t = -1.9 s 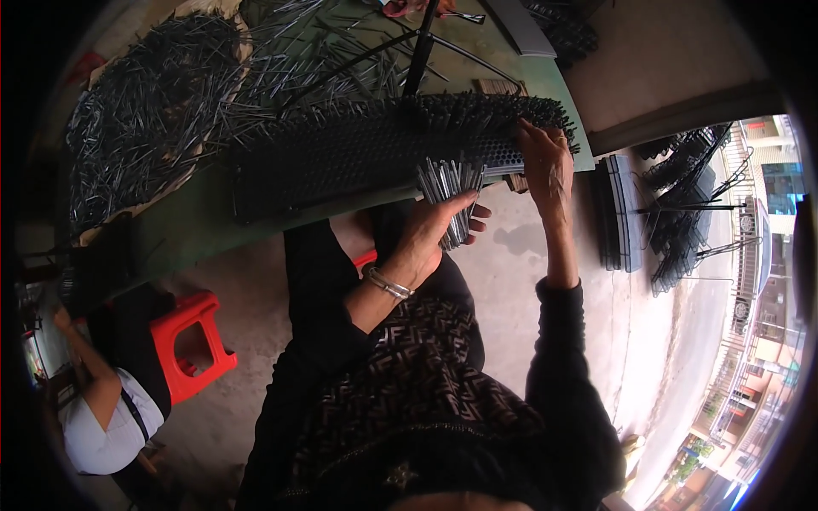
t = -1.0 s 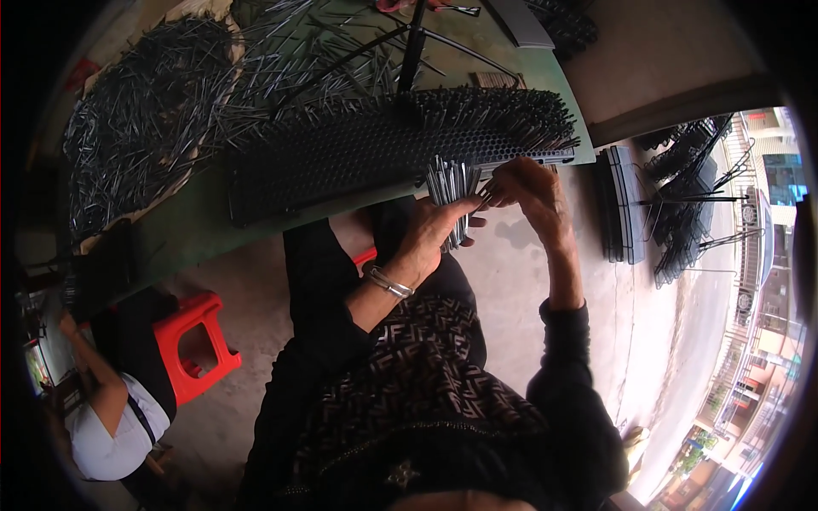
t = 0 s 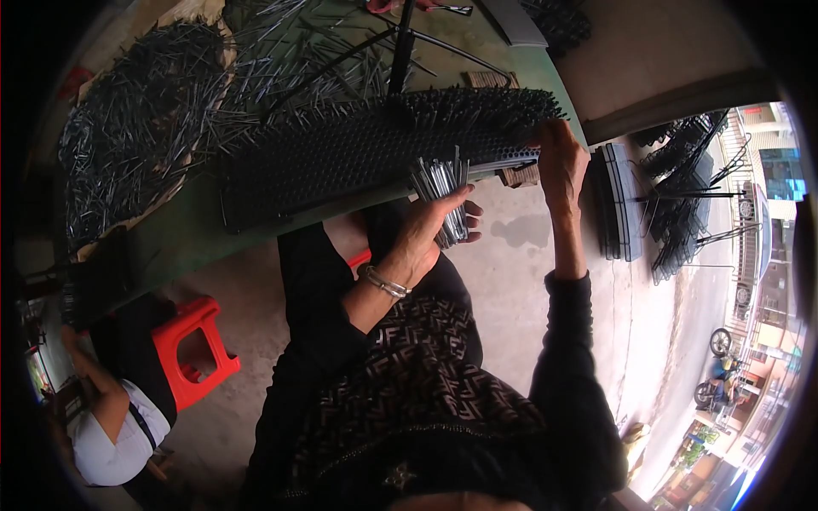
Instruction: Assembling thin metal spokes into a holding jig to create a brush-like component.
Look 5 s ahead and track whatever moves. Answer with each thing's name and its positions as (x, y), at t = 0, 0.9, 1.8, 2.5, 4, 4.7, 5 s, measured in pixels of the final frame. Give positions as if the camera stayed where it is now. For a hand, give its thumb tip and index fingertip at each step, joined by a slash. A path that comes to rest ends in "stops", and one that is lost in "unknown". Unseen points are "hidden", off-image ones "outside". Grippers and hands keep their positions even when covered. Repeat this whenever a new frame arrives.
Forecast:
right hand: (544, 127)/(542, 123) (518, 138)/(525, 125) (539, 126)/(540, 123) (516, 111)/(519, 112) (531, 121)/(528, 119) (507, 115)/(507, 109) (484, 151)/(480, 144)

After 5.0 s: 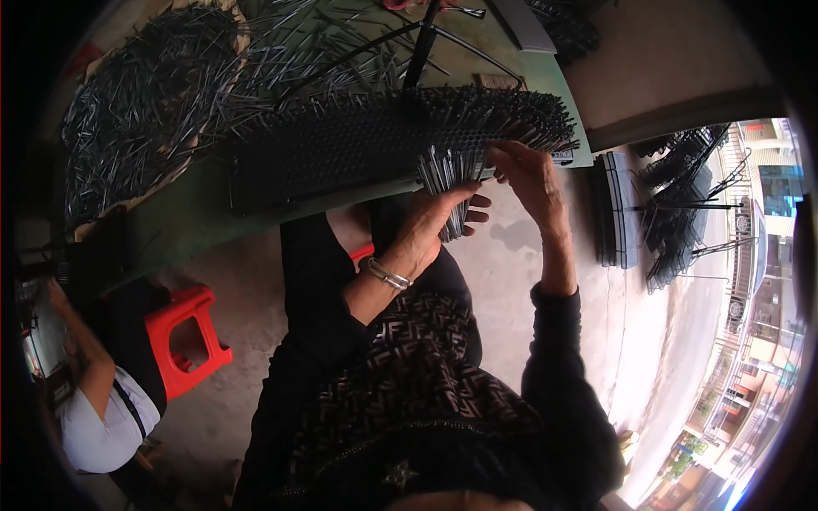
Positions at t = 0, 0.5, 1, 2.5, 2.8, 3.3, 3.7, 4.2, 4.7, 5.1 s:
left hand: (477, 184)/(479, 186) (463, 174)/(468, 176) (463, 175)/(466, 178) (475, 183)/(477, 183) (476, 182)/(478, 180) (468, 173)/(470, 176) (467, 179)/(470, 181) (469, 184)/(472, 187) (472, 187)/(474, 189) (479, 187)/(479, 189)
right hand: (496, 151)/(491, 145) (528, 139)/(524, 139) (535, 123)/(530, 119) (486, 163)/(485, 166) (493, 161)/(490, 163) (530, 119)/(530, 119) (528, 115)/(528, 115) (520, 115)/(520, 117) (503, 109)/(509, 109) (507, 123)/(511, 118)

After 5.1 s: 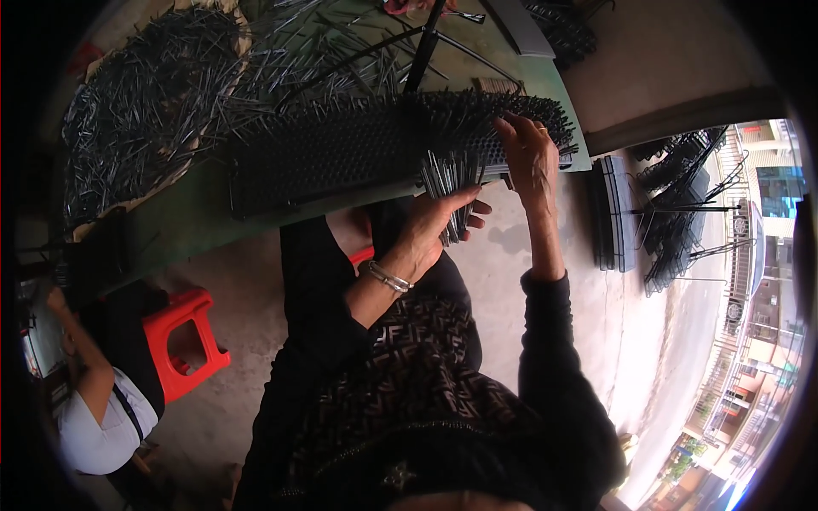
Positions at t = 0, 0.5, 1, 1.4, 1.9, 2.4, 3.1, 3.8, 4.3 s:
left hand: (476, 189)/(476, 191) (489, 201)/(488, 204) (488, 195)/(487, 197) (476, 180)/(477, 185) (473, 183)/(481, 185) (478, 185)/(482, 189) (489, 201)/(489, 206) (473, 184)/(478, 188) (471, 184)/(474, 188)
right hand: (503, 125)/(507, 120) (500, 176)/(496, 179) (509, 173)/(504, 176) (557, 139)/(556, 134) (549, 136)/(549, 132) (530, 136)/(530, 129) (509, 180)/(504, 183) (560, 144)/(557, 140) (550, 143)/(549, 136)

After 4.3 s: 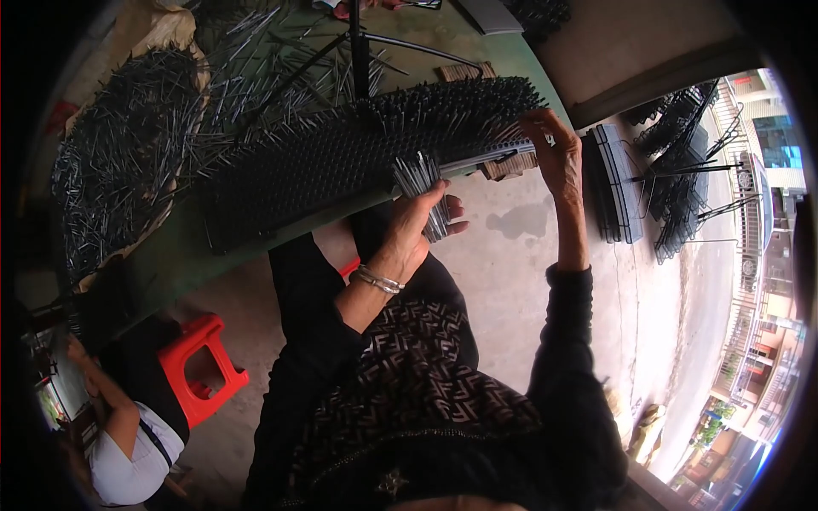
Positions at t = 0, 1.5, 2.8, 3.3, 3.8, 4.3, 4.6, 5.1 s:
left hand: (444, 183)/(449, 185) (446, 180)/(452, 181) (451, 186)/(456, 191) (440, 175)/(447, 183) (434, 166)/(447, 169) (432, 175)/(443, 181) (441, 183)/(452, 191) (447, 187)/(450, 189)
right hand: (525, 126)/(522, 118) (509, 145)/(507, 141) (488, 135)/(485, 122) (514, 146)/(511, 144) (527, 131)/(525, 126) (517, 133)/(515, 127) (502, 127)/(503, 120) (460, 171)/(456, 172)

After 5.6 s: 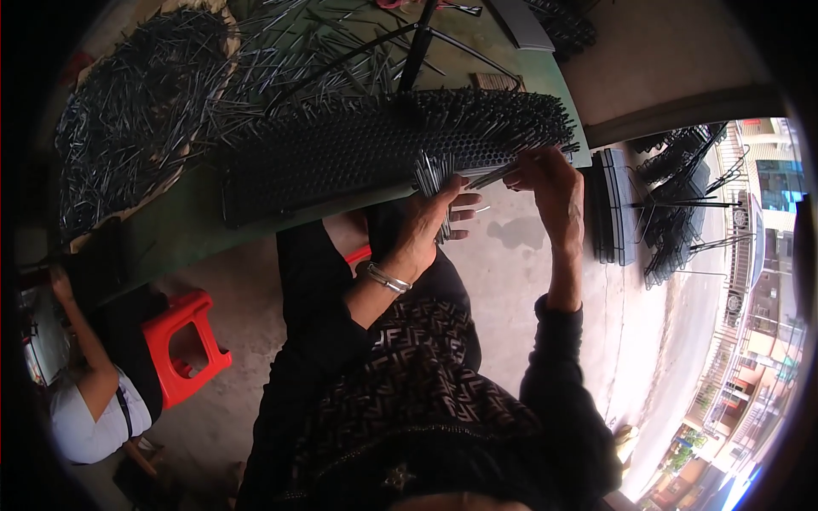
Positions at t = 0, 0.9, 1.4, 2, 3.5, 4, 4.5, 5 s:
bundle of thin metal spokes: (436, 189) (445, 192) (441, 193) (441, 190) (456, 199) (459, 204) (445, 193) (448, 194)
left hand: (464, 184)/(469, 186) (464, 187)/(473, 187) (461, 186)/(467, 195) (466, 179)/(467, 190) (480, 204)/(483, 210) (482, 210)/(484, 212) (472, 190)/(472, 194) (466, 187)/(473, 192)
right hand: (525, 160)/(521, 158) (542, 135)/(542, 131) (553, 137)/(549, 132) (553, 146)/(547, 143) (493, 181)/(487, 182) (500, 185)/(494, 188) (521, 176)/(516, 175) (539, 139)/(536, 137)

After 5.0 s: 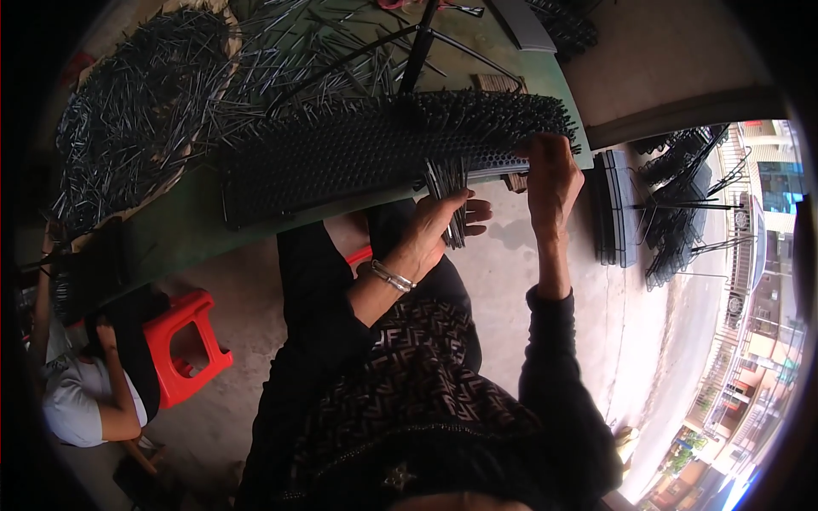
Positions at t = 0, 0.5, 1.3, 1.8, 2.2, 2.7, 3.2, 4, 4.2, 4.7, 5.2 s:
bundle of thin metal spokes: (449, 195) (443, 196) (446, 199) (447, 201) (451, 205) (439, 196) (442, 194) (443, 195) (444, 198) (440, 206) (429, 190)
left hand: (467, 189)/(474, 193) (461, 188)/(470, 192) (465, 191)/(473, 198) (473, 195)/(479, 202) (476, 207)/(480, 212) (468, 192)/(470, 191) (463, 187)/(469, 188) (461, 189)/(468, 194) (467, 195)/(473, 197) (466, 205)/(470, 205) (454, 183)/(459, 186)
right hand: (540, 141)/(537, 139) (530, 131)/(528, 133) (517, 131)/(515, 125) (485, 178)/(480, 174) (492, 183)/(488, 184) (513, 163)/(507, 161) (523, 131)/(520, 124) (507, 137)/(509, 117) (495, 151)/(498, 144) (483, 175)/(479, 182) (519, 136)/(516, 134)

